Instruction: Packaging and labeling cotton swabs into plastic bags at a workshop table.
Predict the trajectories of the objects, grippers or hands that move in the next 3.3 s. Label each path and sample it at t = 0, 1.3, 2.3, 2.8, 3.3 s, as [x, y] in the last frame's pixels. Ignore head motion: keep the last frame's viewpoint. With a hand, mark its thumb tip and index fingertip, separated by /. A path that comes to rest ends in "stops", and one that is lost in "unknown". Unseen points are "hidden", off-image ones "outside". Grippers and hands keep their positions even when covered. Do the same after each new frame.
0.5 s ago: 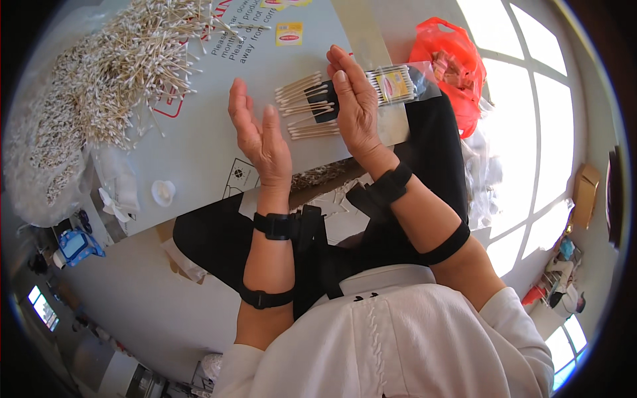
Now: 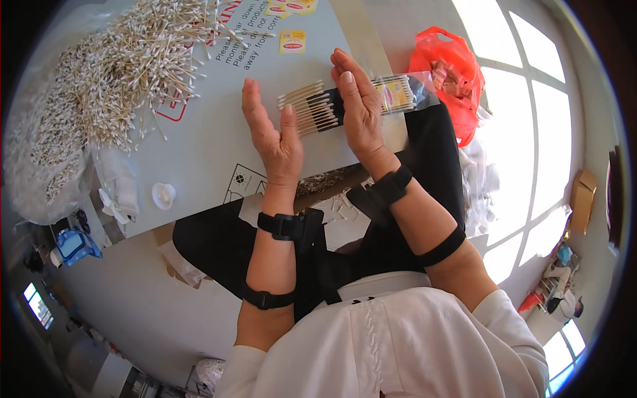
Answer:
right hand: [347, 73]/[336, 54] [346, 79]/[335, 62] [339, 122]/[336, 117] [337, 119]/[336, 114] [337, 113]/[332, 104]

